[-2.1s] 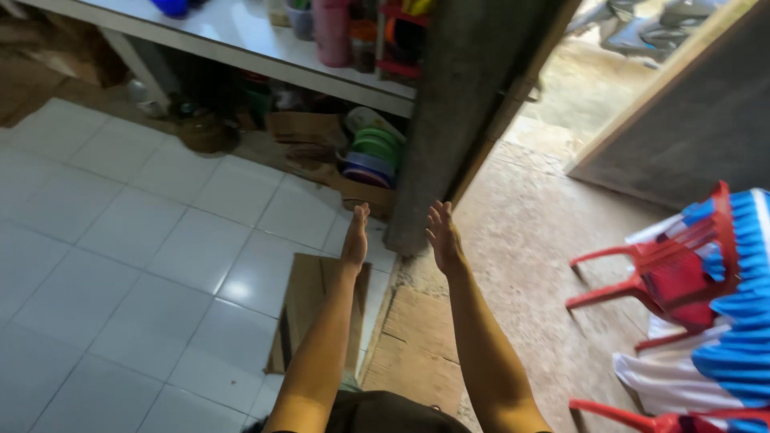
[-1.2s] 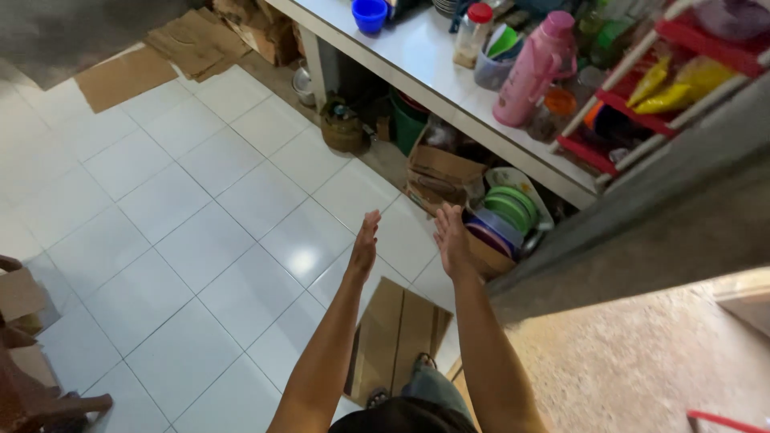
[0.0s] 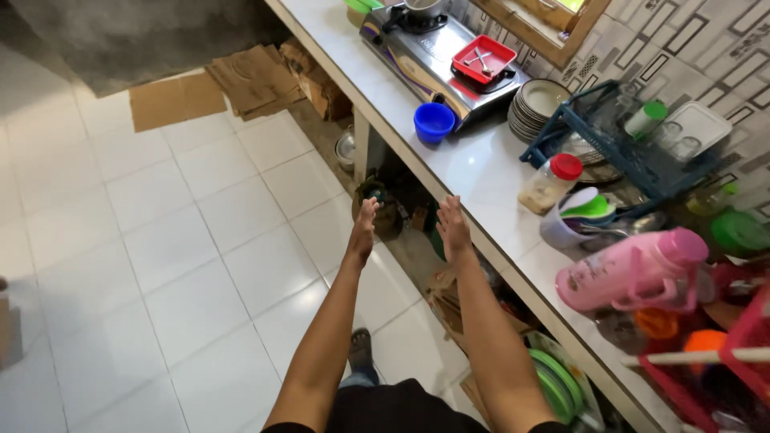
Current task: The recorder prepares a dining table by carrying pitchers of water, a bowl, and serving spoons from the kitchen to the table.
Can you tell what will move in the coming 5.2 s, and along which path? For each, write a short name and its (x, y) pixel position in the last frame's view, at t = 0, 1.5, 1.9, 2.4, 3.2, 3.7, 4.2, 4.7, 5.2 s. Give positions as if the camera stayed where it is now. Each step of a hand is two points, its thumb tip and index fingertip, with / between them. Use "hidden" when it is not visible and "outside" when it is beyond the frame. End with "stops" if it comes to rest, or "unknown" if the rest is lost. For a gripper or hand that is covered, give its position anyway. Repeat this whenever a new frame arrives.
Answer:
blue plastic bowl: (434, 121) (421, 104) (421, 101) (427, 97) (435, 108) (441, 105) (450, 114) (474, 117) (489, 122)
left hand: (365, 202)/(374, 196) (411, 107)/(407, 112) (411, 132)/(409, 107) (412, 129)/(412, 122) (414, 134)/(424, 105) (419, 132)/(428, 116) (425, 140)/(434, 124) (444, 151)/(455, 130) (458, 162)/(473, 137)
right hand: (456, 200)/(450, 193) (435, 115)/(442, 126) (418, 138)/(437, 124) (417, 130)/(424, 128) (418, 140)/(421, 145) (419, 123)/(426, 126) (430, 132)/(434, 134) (460, 141)/(463, 141) (471, 143)/(474, 139)

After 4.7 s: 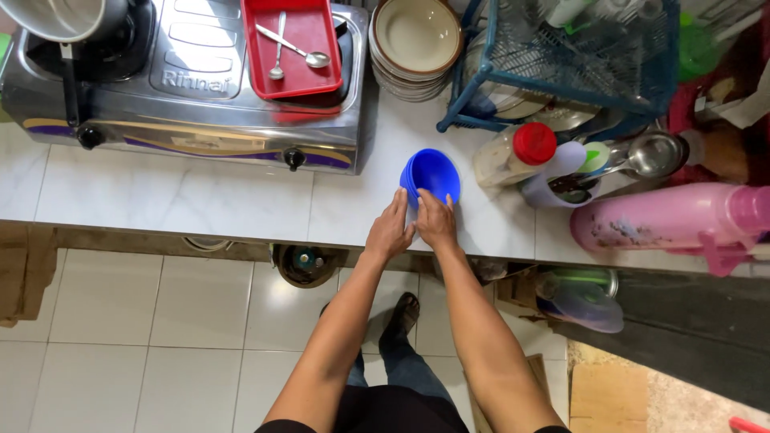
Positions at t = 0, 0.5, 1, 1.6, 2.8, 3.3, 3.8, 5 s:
blue plastic bowl: (431, 179) (447, 172) (448, 172) (445, 161) (414, 214) (435, 248) (462, 274) outside
left hand: (413, 224)/(402, 187) (430, 216)/(423, 173) (426, 214)/(419, 175) (425, 199)/(411, 169) (370, 198)/(398, 196) (397, 220)/(422, 221) (428, 243)/(451, 229) outside
right hand: (420, 199)/(419, 189) (436, 193)/(432, 181) (434, 189)/(432, 179) (443, 178)/(441, 167) (465, 215)/(441, 200) (495, 249)/(448, 267) (505, 296)/(504, 268) outside

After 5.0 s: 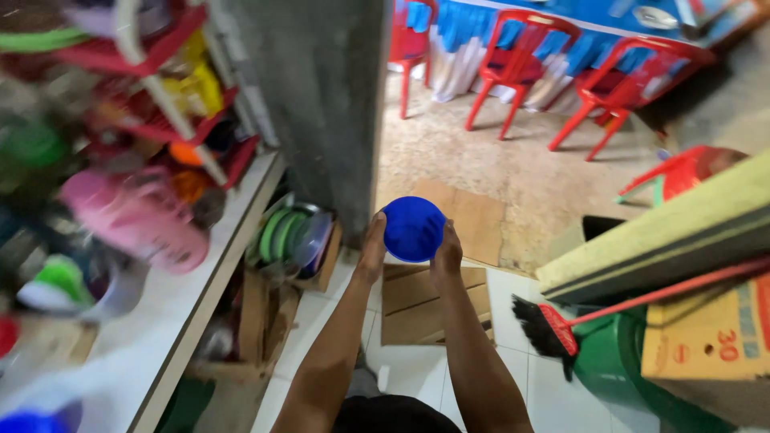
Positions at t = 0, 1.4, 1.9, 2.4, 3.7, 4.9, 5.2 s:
blue plastic bowl: (413, 229) (519, 124) (559, 98) (570, 71) (630, 27) outside outside
left hand: (378, 214)/(394, 207) (500, 102)/(509, 106) (538, 81)/(543, 94) (551, 55)/(559, 67) (619, 9)/(622, 18) outside outside
right hand: (451, 221)/(433, 212) (550, 126)/(533, 125) (589, 98)/(570, 103) (597, 73)/(584, 76) (656, 28)/(638, 35) outside/(646, 4) outside

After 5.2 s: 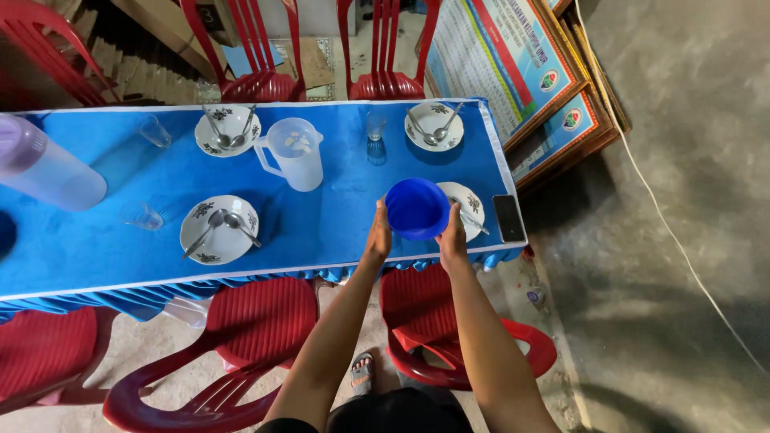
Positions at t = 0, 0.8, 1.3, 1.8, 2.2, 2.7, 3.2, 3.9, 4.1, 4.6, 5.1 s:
blue plastic bowl: (417, 208) (411, 152) (402, 159) (401, 161) (398, 164) (398, 163) (397, 164) (409, 162) stops
left hand: (377, 202)/(390, 191) (386, 154)/(386, 153) (378, 164)/(375, 163) (375, 167)/(375, 170) (372, 175)/(374, 179) (370, 171)/(372, 176) (367, 169)/(371, 178) (357, 168)/(362, 174) (356, 167)/(362, 172) (359, 197)/(369, 194) (369, 222)/(375, 212)
right hand: (461, 204)/(443, 195) (436, 154)/(424, 158) (421, 156)/(421, 172) (420, 155)/(418, 173) (420, 155)/(418, 173) (421, 155)/(422, 176) (420, 156)/(422, 179) (430, 148)/(427, 159) (439, 150)/(436, 161) (459, 184)/(439, 186) (454, 218)/(440, 215)

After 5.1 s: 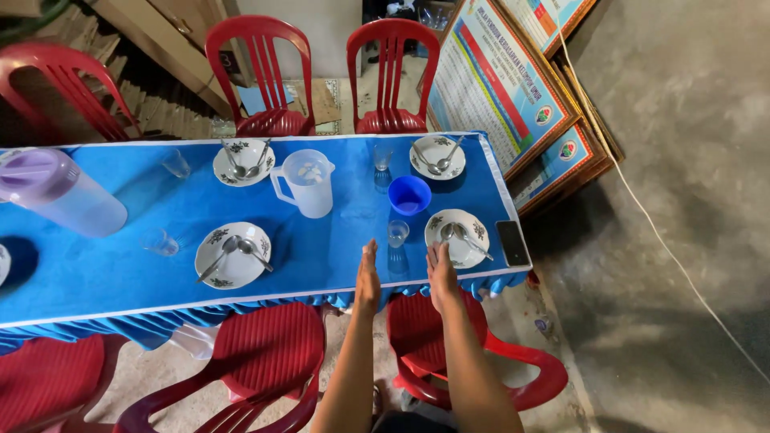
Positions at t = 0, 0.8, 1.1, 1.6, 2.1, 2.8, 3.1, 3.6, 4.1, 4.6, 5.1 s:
left hand: (364, 249)/(371, 240) (369, 256)/(378, 244) (375, 270)/(381, 254) (351, 343)/(351, 315) outside outside outside unknown
right hand: (448, 244)/(435, 241) (457, 250)/(439, 244) (475, 259)/(452, 249) (446, 294)/(417, 287) (320, 390)/(295, 388) outside outside outside unknown

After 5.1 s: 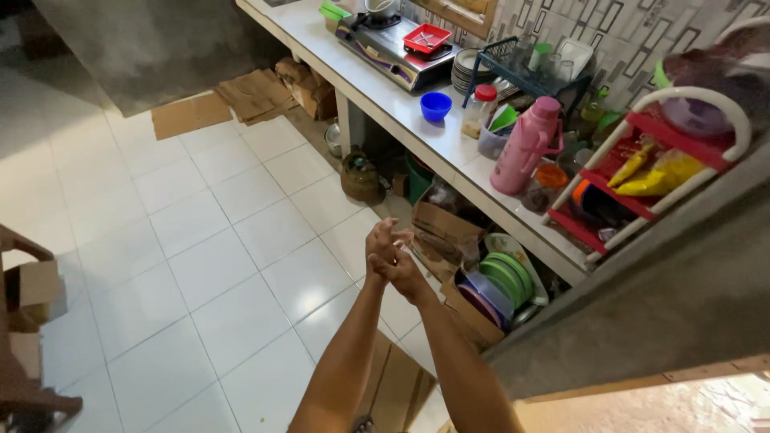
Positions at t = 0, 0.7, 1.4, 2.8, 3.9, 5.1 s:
left hand: (387, 219)/(396, 218) (401, 108)/(399, 115) (393, 64)/(394, 73) (409, 46)/(413, 60) (411, 47)/(416, 60) (419, 40)/(427, 52)
right hand: (372, 256)/(372, 258) (432, 113)/(428, 125) (448, 73)/(441, 89) (450, 70)/(446, 87) (430, 74)/(438, 82) (424, 76)/(437, 81)

